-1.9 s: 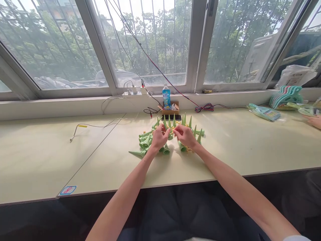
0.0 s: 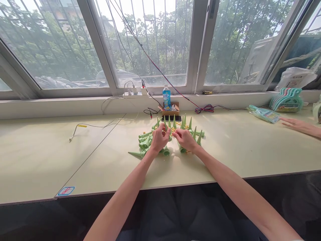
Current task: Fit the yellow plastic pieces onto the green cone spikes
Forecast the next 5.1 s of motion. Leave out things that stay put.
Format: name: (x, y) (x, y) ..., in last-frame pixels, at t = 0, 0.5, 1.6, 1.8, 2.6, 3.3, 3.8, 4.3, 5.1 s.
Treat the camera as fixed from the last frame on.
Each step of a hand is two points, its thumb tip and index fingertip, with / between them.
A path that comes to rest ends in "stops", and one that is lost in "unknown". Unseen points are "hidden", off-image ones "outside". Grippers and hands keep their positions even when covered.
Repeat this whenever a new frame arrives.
green cone spike: (170, 137) (170, 136) (170, 132) (169, 130) (171, 133) (172, 132) (172, 133) (169, 130) (172, 131)
left hand: (171, 129)/(167, 131) (172, 129)/(168, 131) (169, 125)/(170, 131) (162, 122)/(167, 128) (172, 127)/(172, 130) (175, 131)/(171, 126) (175, 128)/(171, 126) (166, 122)/(170, 139) (170, 125)/(171, 140)

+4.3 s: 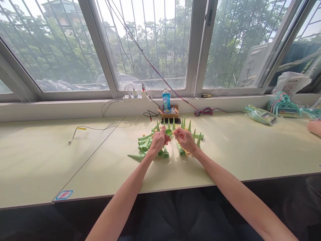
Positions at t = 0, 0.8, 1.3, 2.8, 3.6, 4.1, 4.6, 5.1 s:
green cone spike: (169, 133) (171, 133) (172, 134) (170, 131) (174, 139) (172, 135) (173, 137) (170, 133)
left hand: (166, 125)/(169, 142) (170, 128)/(170, 143) (173, 130)/(166, 141) (166, 126)/(170, 131) (174, 133)/(172, 129) (175, 135)/(172, 129) (174, 131)/(172, 127) (167, 126)/(171, 143)

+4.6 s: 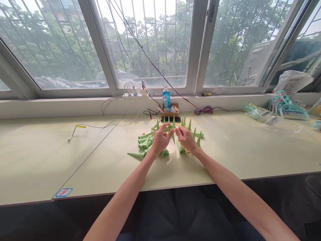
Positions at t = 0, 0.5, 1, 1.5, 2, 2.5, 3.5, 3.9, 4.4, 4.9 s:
left hand: (174, 130)/(172, 126) (167, 125)/(171, 141) (170, 126)/(173, 141) (174, 130)/(170, 139) (175, 133)/(174, 130) (173, 128)/(173, 130) (175, 133)/(172, 128) (176, 133)/(172, 128) (166, 124)/(168, 142) (170, 128)/(171, 141)

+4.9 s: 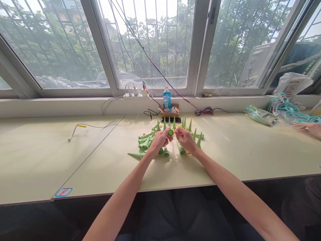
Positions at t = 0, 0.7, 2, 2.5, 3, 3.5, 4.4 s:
left hand: (171, 128)/(171, 142) (177, 132)/(174, 135) (175, 135)/(175, 130) (175, 135)/(175, 131) (171, 127)/(172, 131) (175, 130)/(172, 129) (175, 134)/(175, 127)

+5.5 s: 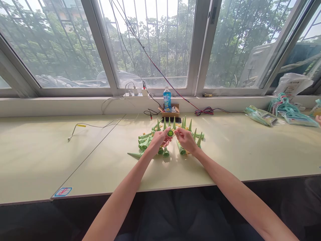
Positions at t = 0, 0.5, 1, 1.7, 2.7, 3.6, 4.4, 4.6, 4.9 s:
green cone spike: (171, 133) (172, 134) (174, 127) (174, 128) (172, 133) (174, 138) (173, 131) stops
left hand: (171, 127)/(171, 139) (174, 129)/(172, 138) (177, 133)/(174, 132) (177, 133)/(174, 129) (172, 127)/(169, 141) (176, 130)/(172, 138) (177, 134)/(172, 131) (177, 134)/(172, 131) (175, 134)/(173, 134)

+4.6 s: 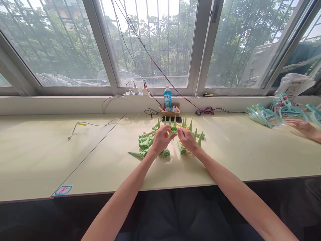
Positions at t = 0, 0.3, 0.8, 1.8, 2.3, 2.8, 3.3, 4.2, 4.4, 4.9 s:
left hand: (177, 134)/(173, 130) (175, 134)/(173, 133) (173, 132)/(171, 129) (177, 132)/(175, 133) (176, 133)/(176, 130) (172, 126)/(173, 130) (175, 128)/(174, 129) (176, 136)/(176, 127) (176, 136)/(176, 127) (176, 128)/(173, 125)

